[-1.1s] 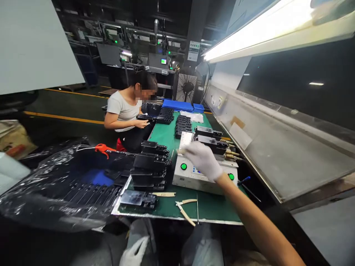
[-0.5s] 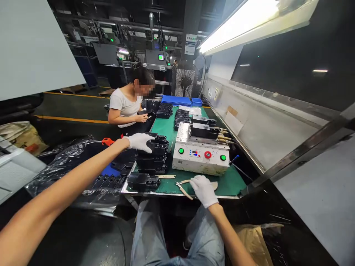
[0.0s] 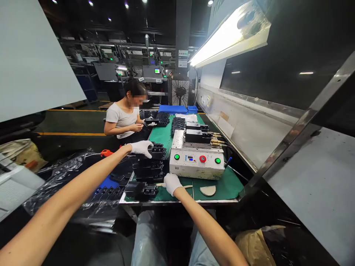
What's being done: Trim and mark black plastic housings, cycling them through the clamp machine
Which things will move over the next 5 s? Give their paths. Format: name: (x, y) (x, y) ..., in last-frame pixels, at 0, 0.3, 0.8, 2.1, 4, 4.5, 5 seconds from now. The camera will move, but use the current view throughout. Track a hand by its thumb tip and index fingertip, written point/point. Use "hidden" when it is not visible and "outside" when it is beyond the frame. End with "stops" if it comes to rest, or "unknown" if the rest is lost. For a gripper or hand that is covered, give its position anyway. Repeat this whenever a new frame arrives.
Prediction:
black plastic housing: (156, 150) (141, 143) hidden hidden hidden hidden (164, 220)
cream utility knife: (162, 185) (169, 182) (170, 217) (159, 214) (167, 200) (165, 200) (168, 199)
left hand: (151, 158)/(154, 148) (140, 148)/(143, 140) unknown
right hand: (164, 186)/(166, 181) (172, 186)/(173, 184) (172, 218)/(167, 208) (163, 218)/(158, 223) (171, 204)/(165, 214) (170, 204)/(165, 216) (173, 202)/(165, 210)

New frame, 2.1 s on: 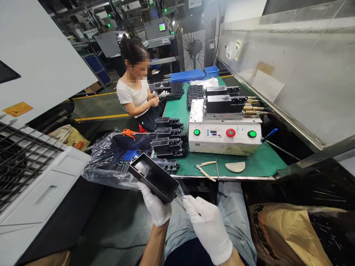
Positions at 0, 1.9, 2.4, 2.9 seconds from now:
cream utility knife: (183, 195) (190, 185) (188, 183) (191, 182)
right hand: (188, 200)/(182, 202) (195, 189)/(190, 198) (194, 188)/(189, 198) (198, 186)/(189, 193)

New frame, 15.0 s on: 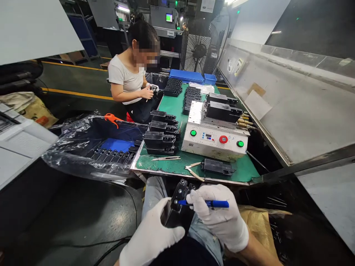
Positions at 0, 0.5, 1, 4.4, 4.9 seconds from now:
black plastic housing: (179, 211) (174, 205) (156, 177) (149, 155) (173, 111)
blue marker pen: (209, 202) (204, 215) (168, 231) (223, 177) hidden
left hand: (184, 231)/(181, 207) (179, 207)/(176, 198) (159, 173)/(157, 169) (158, 129)/(172, 137) (182, 102)/(181, 103)

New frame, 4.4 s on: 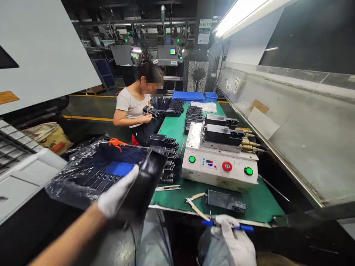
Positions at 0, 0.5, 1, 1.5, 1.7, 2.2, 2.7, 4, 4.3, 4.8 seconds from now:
black plastic housing: (226, 202) (226, 202) (229, 204) (190, 204) (170, 208) (167, 211) (140, 210) hidden hidden hidden
black plastic housing: (142, 188) (173, 133) (170, 132) stops
blue marker pen: (227, 225) hidden hidden hidden outside outside outside (210, 260) (208, 225) (208, 224)
left hand: (145, 165)/(163, 170) (181, 124)/(179, 126) (228, 216)/(226, 200) (201, 209)/(199, 200) (173, 209)/(174, 200) (166, 210)/(165, 201) (131, 202)/(150, 201) unknown

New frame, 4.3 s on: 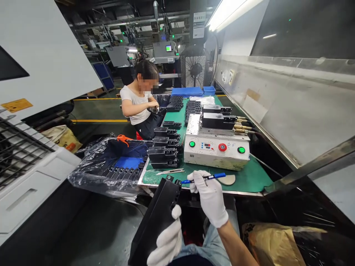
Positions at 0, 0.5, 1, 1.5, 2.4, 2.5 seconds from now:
blue marker pen: (204, 178) (203, 175) (217, 175) (222, 176) (204, 186) (205, 187)
right hand: (194, 171)/(188, 179) (194, 168)/(187, 177) (210, 168)/(201, 177) (209, 168)/(206, 182) (190, 181)/(190, 195) (191, 181)/(190, 194)

